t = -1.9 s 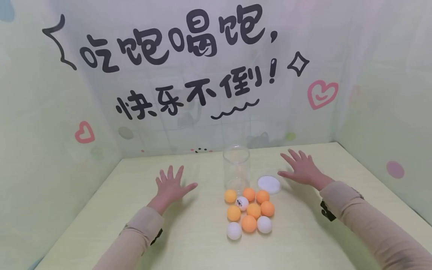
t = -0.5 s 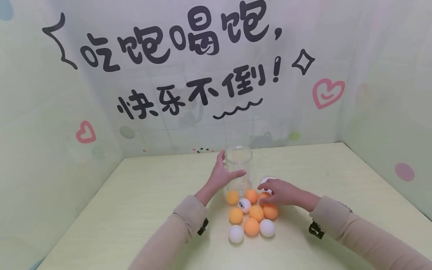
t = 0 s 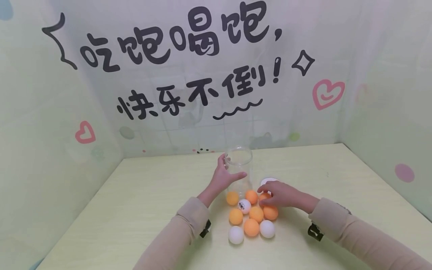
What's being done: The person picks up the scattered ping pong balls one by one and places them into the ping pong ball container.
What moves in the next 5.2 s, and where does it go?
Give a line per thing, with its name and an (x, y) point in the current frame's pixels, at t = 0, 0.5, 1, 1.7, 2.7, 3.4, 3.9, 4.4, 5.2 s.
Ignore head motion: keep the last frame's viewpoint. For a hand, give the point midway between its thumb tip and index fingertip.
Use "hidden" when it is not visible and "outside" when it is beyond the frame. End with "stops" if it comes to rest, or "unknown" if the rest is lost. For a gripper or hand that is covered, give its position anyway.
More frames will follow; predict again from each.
orange ping pong ball: (265, 199) (264, 199) (263, 199) (263, 189) (245, 150) (239, 156) (240, 179) stops
right hand: (253, 199) (253, 199) (252, 199) (252, 188) (236, 150) (230, 156) (242, 157) (258, 203) (261, 207)

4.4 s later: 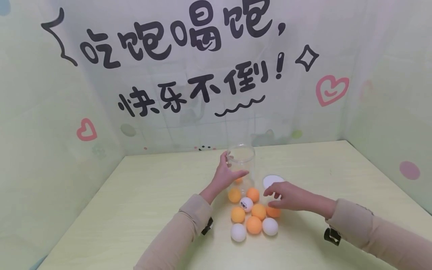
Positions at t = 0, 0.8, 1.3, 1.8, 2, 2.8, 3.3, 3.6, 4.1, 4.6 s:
orange ping pong ball: (273, 210) (273, 207) (270, 187) (262, 164) (257, 159) (247, 151) (244, 151) (243, 152) (240, 183) (240, 183)
right hand: (260, 201) (263, 205) (261, 187) (253, 164) (249, 159) (239, 150) (236, 150) (234, 151) (233, 153) (237, 151)

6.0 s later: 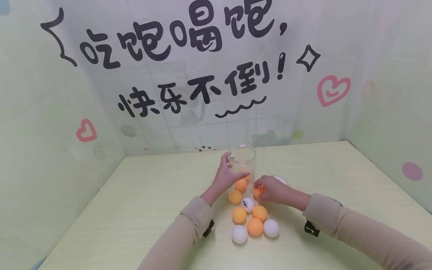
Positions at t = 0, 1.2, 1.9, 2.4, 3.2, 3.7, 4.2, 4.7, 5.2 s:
orange ping pong ball: (259, 193) (261, 187) (264, 167) (258, 157) (246, 154) (234, 177) stops
right hand: (251, 193) (254, 186) (257, 167) (251, 157) (240, 153) (241, 153) (248, 153) (255, 167) (256, 207)

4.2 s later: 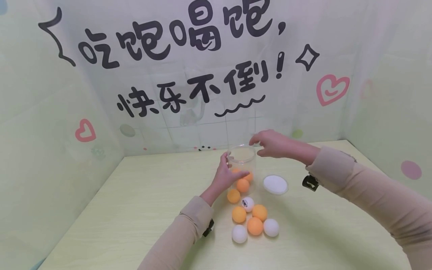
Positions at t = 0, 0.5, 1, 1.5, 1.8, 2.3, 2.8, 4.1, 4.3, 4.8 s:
white ping pong ball: (271, 228) (271, 228) (271, 228) (270, 228) (272, 230) (274, 223) (274, 209) (260, 161) (258, 156) (252, 150)
right hand: (248, 149) (256, 163) (258, 202) (262, 228) (263, 230) (266, 223) (266, 210) (252, 162) (249, 157) (244, 150)

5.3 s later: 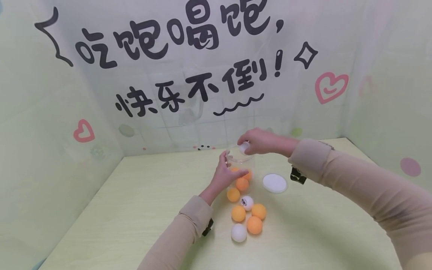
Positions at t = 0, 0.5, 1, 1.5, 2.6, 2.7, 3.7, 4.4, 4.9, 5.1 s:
white ping pong ball: (244, 148) (248, 172) stops
yellow-orange ping pong ball: (259, 211) (259, 211) (259, 211) (259, 211) (260, 208) (261, 208) (263, 207) (261, 186) (254, 169) (253, 162)
right hand: (237, 148) (234, 154) (236, 150) (243, 164) (252, 208) (253, 208) (255, 208) (253, 188) (246, 172) (245, 164)

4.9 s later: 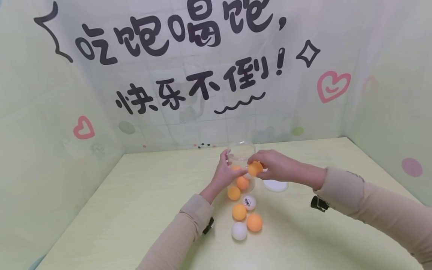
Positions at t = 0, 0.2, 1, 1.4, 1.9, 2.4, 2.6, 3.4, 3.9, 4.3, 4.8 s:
yellow-orange ping pong ball: (255, 169) (254, 162) (246, 150) (243, 151) (236, 169) stops
right hand: (247, 171) (246, 164) (237, 151) (234, 151) (234, 149) (237, 150) (239, 157) (245, 219) (248, 226) (248, 226) (249, 221)

